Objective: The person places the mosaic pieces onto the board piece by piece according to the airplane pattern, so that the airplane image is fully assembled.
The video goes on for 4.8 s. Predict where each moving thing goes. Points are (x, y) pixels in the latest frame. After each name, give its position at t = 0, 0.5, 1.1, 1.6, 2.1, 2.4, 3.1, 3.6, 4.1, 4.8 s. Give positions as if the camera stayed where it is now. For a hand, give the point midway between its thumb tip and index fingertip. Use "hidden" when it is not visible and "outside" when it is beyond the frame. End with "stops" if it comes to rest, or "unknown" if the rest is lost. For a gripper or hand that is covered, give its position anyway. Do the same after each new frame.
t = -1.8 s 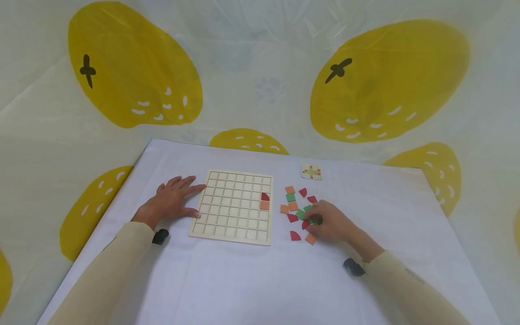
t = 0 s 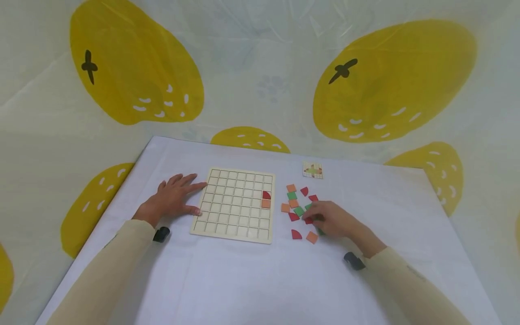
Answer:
red quarter-circle mosaic piece: (308, 220) (307, 218) (306, 218) (306, 217) (305, 218) (304, 218) (300, 216) (290, 214) (284, 214) (277, 213)
right hand: (311, 223) (309, 221) (310, 220) (308, 220) (307, 222) (308, 221) (302, 221) (292, 218) (286, 218) (280, 217)

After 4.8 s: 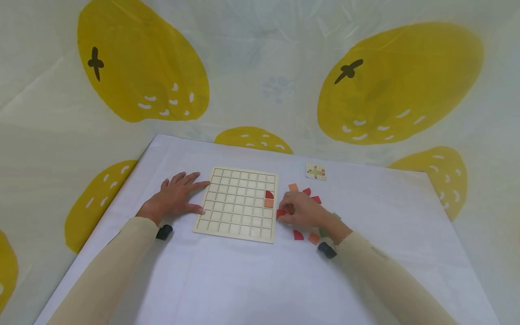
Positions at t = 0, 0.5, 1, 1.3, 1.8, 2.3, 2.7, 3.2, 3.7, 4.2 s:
red quarter-circle mosaic piece: (280, 213) (275, 212) (271, 212) stops
right hand: (283, 217) (276, 216) (273, 217) (272, 217) (271, 216) (270, 215) (271, 213) (288, 210) (294, 211) (293, 211)

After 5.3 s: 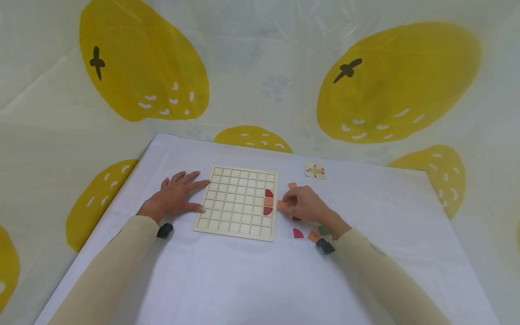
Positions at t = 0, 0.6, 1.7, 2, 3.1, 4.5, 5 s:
orange square mosaic piece: (282, 205) (275, 204) (267, 206) (265, 207) (259, 209) stops
right hand: (286, 209) (279, 207) (271, 208) (268, 209) (262, 213) (286, 203) (301, 201)

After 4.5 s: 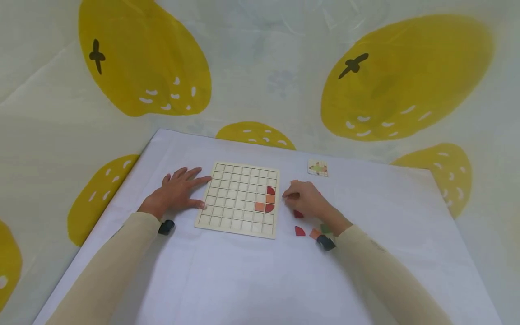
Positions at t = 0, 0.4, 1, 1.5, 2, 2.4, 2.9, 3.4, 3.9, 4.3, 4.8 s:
orange square mosaic piece: hidden (297, 198) (296, 198) (295, 198) (293, 198) (290, 200) (282, 200) (276, 199) (271, 199) (269, 198) (267, 198)
right hand: (288, 200) (304, 198) (304, 199) (302, 200) (300, 201) (296, 202) (287, 203) (281, 202) (276, 202) stops

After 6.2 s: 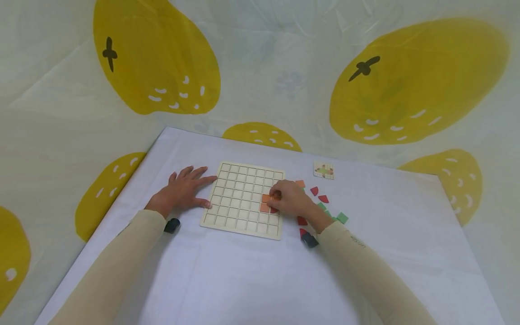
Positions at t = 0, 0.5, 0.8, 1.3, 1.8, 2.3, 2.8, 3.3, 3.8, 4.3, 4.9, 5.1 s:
green square mosaic piece: (304, 214) (304, 214) (304, 214) (304, 214) (304, 214) (304, 212) (304, 209) (301, 207) (298, 207) (293, 206) (286, 204) (284, 204)
right hand: (274, 201) (274, 199) (284, 199) (304, 208) (307, 214) (310, 212) (311, 210) (308, 209) (304, 209) (299, 209) (292, 207) (289, 206)

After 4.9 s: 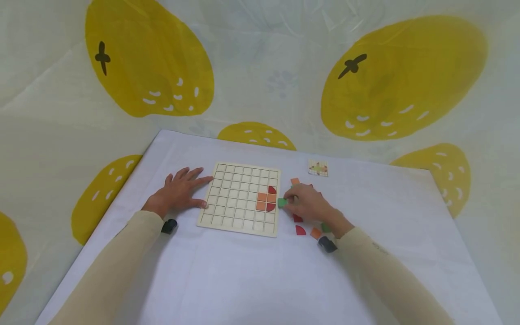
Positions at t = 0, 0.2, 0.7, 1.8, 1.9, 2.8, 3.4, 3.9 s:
green square mosaic piece: (282, 202) (280, 202) (275, 201) (266, 199) (264, 199) (257, 198) stops
right hand: (287, 205) (285, 204) (279, 204) (271, 202) (269, 202) (262, 201) stops

